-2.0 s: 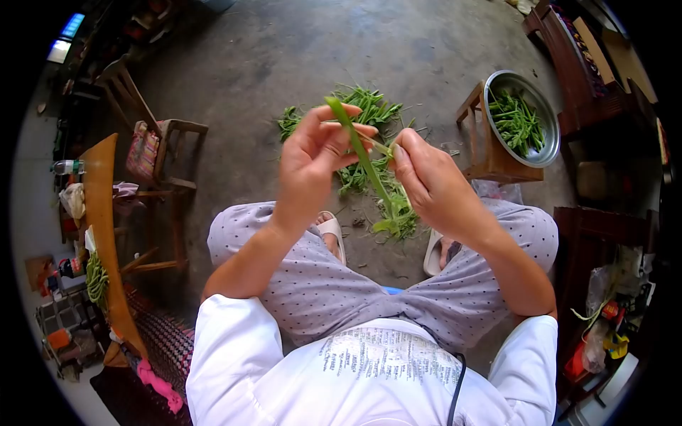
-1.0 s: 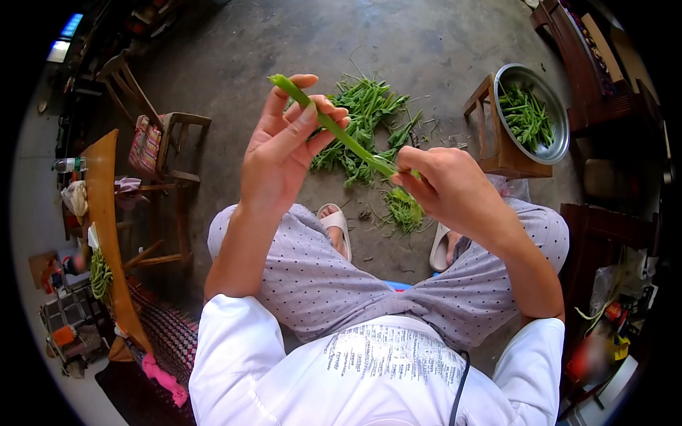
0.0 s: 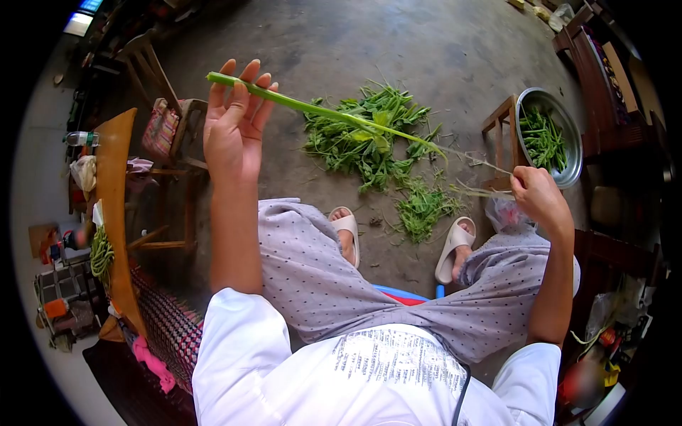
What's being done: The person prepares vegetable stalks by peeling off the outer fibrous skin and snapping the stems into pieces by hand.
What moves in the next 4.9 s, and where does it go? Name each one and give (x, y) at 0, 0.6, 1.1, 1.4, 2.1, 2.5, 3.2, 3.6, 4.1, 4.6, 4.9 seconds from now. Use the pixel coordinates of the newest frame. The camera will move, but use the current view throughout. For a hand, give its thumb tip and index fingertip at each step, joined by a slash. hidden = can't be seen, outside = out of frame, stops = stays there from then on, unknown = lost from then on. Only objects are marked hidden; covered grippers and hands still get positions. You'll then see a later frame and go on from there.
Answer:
thick green vegetable stalk: (286, 101) (191, 108) (127, 160) (125, 153) (345, 122) (408, 164) (451, 182) (449, 186) (433, 178) (401, 150) (360, 128)
left hand: (237, 85)/(235, 64) (156, 115)/(147, 107) (103, 180)/(94, 187) (108, 166)/(97, 168) (330, 100)/(320, 67) (401, 133)/(402, 104) (440, 192)/(450, 171) (435, 185)/(454, 169) (425, 171)/(430, 148) (379, 126)/(381, 100) (329, 101)/(330, 78)
right hand: (515, 176)/(520, 183) (526, 193)/(529, 194) (527, 206)/(531, 213) (507, 210)/(502, 209) (478, 219)/(459, 189) (494, 241)/(477, 222) (480, 192)/(475, 178) (469, 195)/(462, 184) (488, 165)/(477, 159) (478, 190)/(478, 196) (490, 218)/(491, 214)

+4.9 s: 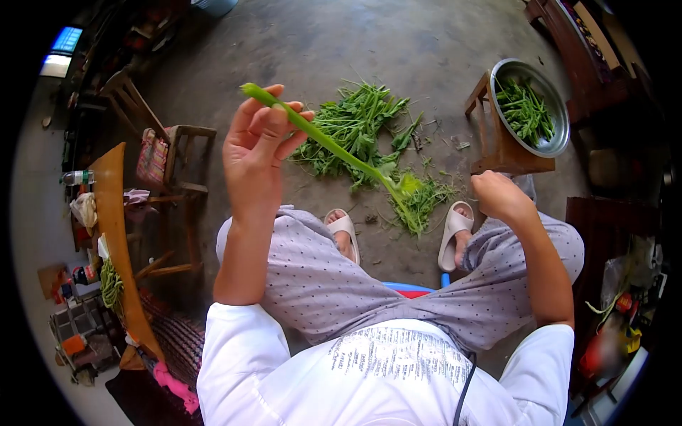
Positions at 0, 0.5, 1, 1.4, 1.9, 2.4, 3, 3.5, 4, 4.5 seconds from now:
thick green vegetable stalk: (311, 130) (392, 176) (389, 172) (382, 158) (371, 156) (355, 157) (365, 136) (339, 150) (393, 141) (367, 157)
left hand: (275, 111)/(278, 89) (387, 163)/(380, 145) (391, 170)/(382, 157) (385, 167)/(376, 157) (358, 143)/(347, 127) (314, 121)/(321, 114) (316, 116)/(270, 69) (383, 167)/(393, 148) (394, 148)/(395, 131) (364, 117)/(375, 102)
right hand: (478, 198)/(479, 194) (412, 162)/(409, 148) (406, 167)/(399, 154) (400, 168)/(403, 159) (436, 121)/(418, 117) (443, 152)/(430, 155) (418, 193)/(414, 183) (422, 184)/(425, 172) (417, 164)/(438, 160) (398, 172)/(409, 152)

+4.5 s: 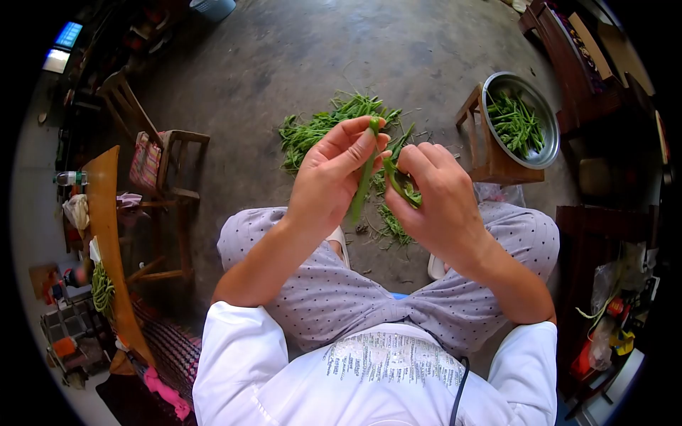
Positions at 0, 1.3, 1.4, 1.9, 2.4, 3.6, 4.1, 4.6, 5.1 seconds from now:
thick green vegetable stalk: (365, 173) (362, 209) (364, 204) (379, 201) (382, 216) (386, 200) (386, 171) (382, 171) (379, 179)
leafy green shoot tip: (403, 185) (386, 166) (390, 158) (390, 151) (383, 152) (368, 137) (376, 147) (373, 150) (357, 132)
left hand: (364, 135)/(375, 120) (370, 165)/(404, 179) (369, 165)/(402, 174) (377, 174)/(404, 175) (376, 174)/(390, 170) (371, 171)/(383, 160) (386, 184)/(388, 170) (374, 179)/(375, 165) (368, 170)/(370, 157)
right hand: (394, 187)/(404, 169) (394, 160)/(396, 156) (416, 140)/(419, 136) (401, 161)/(395, 160) (402, 149)/(396, 159) (389, 219)/(403, 221) (401, 171)/(397, 162) (396, 177)/(393, 169) (405, 159)/(400, 156)

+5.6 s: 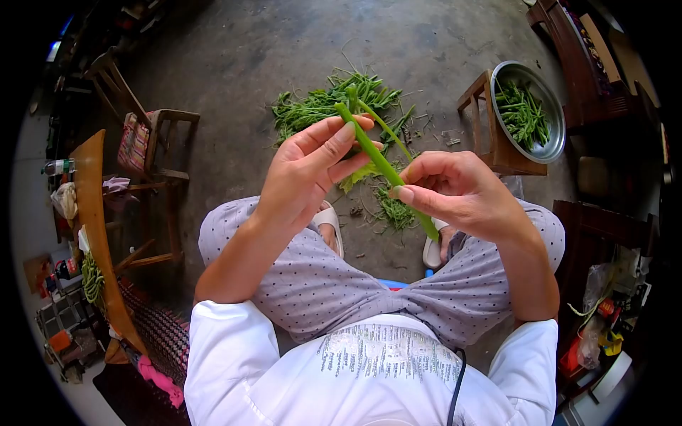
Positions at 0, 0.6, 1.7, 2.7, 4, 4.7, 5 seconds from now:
thick green vegetable stalk: (388, 170) (390, 174) (388, 174) (395, 192) (391, 175) (375, 163) (390, 148)
leafy green shoot tip: (356, 144) (371, 135) (375, 121) (393, 133) (385, 117) (364, 137) (380, 143)
left hand: (341, 128)/(362, 119) (362, 145)/(383, 136) (377, 158)/(388, 152) (379, 163)/(401, 156) (381, 159)/(401, 144) (351, 129)/(372, 116) (366, 121)/(385, 110)
right hand: (401, 197)/(401, 194) (399, 185)/(410, 182) (399, 173)/(401, 165) (501, 99)/(488, 119) (406, 166)/(406, 157) (479, 138)/(476, 155) (415, 216)/(407, 230)

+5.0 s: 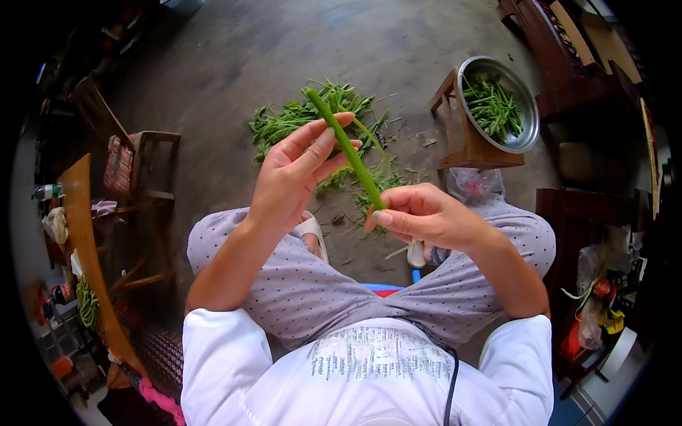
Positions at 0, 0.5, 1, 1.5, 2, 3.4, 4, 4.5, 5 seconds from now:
thick green vegetable stalk: (351, 152) (500, 100) stops
leafy green shoot tip: (341, 149) (379, 133) (389, 168) (380, 163) (350, 164) (271, 145) (273, 140) (315, 154) (362, 173)
left hand: (325, 130)/(344, 117) (365, 139)/(368, 122) (381, 179)/(387, 155) (375, 175)/(375, 145) (343, 163)/(342, 133) (238, 120)/(246, 98) (251, 111)/(254, 99) (278, 109)/(289, 92) (348, 172)/(351, 146)
right hand: (380, 215)/(375, 229) (485, 129)/(464, 123) (419, 182)/(421, 166) (402, 162)/(399, 160) (384, 161)/(388, 160) (370, 171)/(355, 152) (385, 151)/(370, 154) (367, 190)/(363, 178) (378, 165)/(371, 162)

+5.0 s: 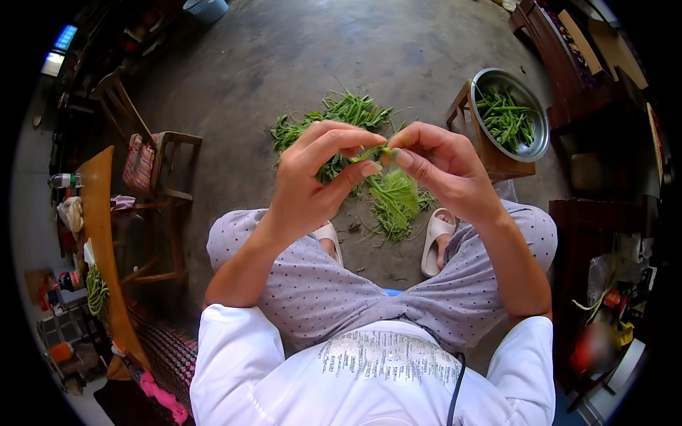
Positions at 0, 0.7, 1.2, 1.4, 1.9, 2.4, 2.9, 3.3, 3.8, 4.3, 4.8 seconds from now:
leafy green shoot tip: (382, 165) (376, 170) (344, 144) (339, 132) (360, 140) (368, 155) (374, 159) (381, 171) (374, 178) (365, 164) (375, 179)
left hand: (369, 165)/(372, 142) (356, 142)/(355, 130) (269, 110)/(280, 98) (248, 110)/(261, 102) (272, 115)/(284, 109) (302, 131)/(315, 118) (368, 162)/(368, 144) (364, 167)/(365, 158) (355, 167)/(357, 156) (361, 162)/(357, 147) (361, 162)/(363, 152)
right hand: (396, 158)/(390, 156) (394, 169)/(400, 166) (414, 167)/(421, 166) (425, 148)/(430, 155) (444, 107)/(436, 116) (388, 148)/(397, 143) (389, 149)/(392, 144) (398, 156)/(392, 151) (397, 146)/(398, 144) (381, 169)/(383, 158) (380, 164)/(386, 170)

